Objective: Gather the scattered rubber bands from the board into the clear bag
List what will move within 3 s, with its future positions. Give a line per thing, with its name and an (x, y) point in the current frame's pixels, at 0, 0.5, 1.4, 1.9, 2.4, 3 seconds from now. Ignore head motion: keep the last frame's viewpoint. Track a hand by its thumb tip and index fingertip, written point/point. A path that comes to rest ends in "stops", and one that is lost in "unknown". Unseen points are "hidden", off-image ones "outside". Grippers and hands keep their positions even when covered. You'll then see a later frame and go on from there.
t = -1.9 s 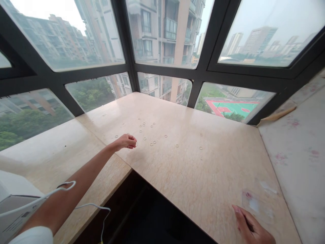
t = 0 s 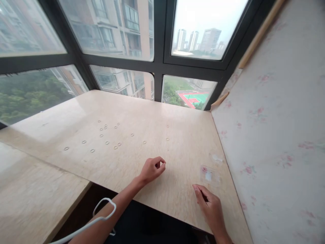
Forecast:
rubber band: (108, 143) (108, 143) (108, 145) (113, 144) (151, 149) (213, 168)
left hand: (163, 165)/(165, 166) (130, 190)/(131, 191) (134, 197)/(128, 201) (133, 195)/(127, 201) (133, 191)/(125, 200) (137, 188)/(129, 196)
right hand: (196, 189)/(193, 188) (144, 169)/(145, 172) (108, 146)/(109, 147) (111, 147)/(112, 148) (146, 150)/(151, 151) (213, 167)/(214, 171)

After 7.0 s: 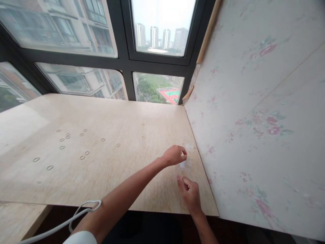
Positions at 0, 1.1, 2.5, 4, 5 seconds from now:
green rubber band: (50, 167) (50, 167) (79, 170) hidden hidden
left hand: (185, 156)/(185, 156) (106, 194)/(94, 209) (101, 200)/(89, 211) (126, 176)/(122, 183) (101, 167)/(99, 171)
right hand: (178, 178)/(187, 191) (132, 174)/(137, 183) (75, 170)/(78, 168) (128, 197)/(126, 192) (128, 173)/(132, 170)

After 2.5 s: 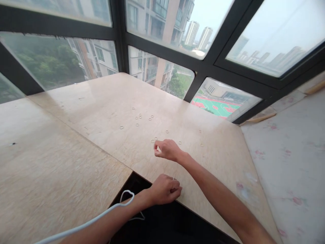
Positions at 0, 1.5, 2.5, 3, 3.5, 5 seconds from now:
left hand: (179, 189)/(171, 193) (195, 177)/(186, 180) (174, 157)/(168, 159) (124, 129)/(122, 127) (120, 129)/(121, 129) unknown
right hand: (157, 150)/(157, 149) (222, 205)/(216, 198) (212, 179)/(206, 175) unknown

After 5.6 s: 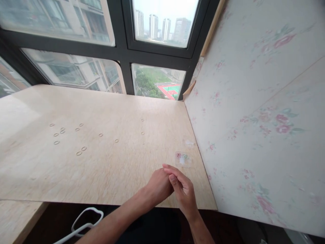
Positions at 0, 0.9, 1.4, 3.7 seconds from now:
left hand: (172, 181)/(173, 185) (184, 153)/(188, 149) (149, 156)/(151, 156) unknown
right hand: (172, 175)/(165, 170) (184, 183)/(179, 180) (183, 184)/(178, 180) outside

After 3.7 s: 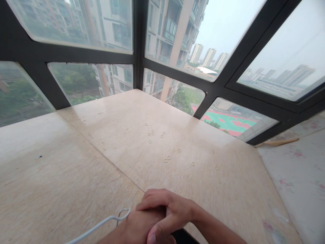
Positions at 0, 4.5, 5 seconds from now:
right hand: outside/(132, 219) outside/(242, 243) unknown

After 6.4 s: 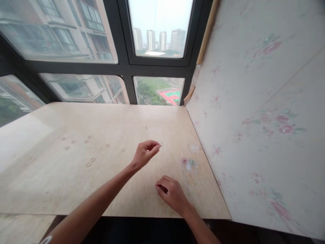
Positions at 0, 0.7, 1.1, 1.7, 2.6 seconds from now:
rubber band: (161, 145) (188, 157) hidden hidden hidden
left hand: (159, 146)/(159, 148) (186, 157)/(188, 159) (157, 160)/(156, 161) (136, 181)/(136, 185) (127, 178)/(123, 181)
right hand: (158, 186)/(156, 189) (161, 185)/(158, 188) (160, 185)/(157, 188) (154, 181)/(155, 186) (116, 157)/(114, 155)

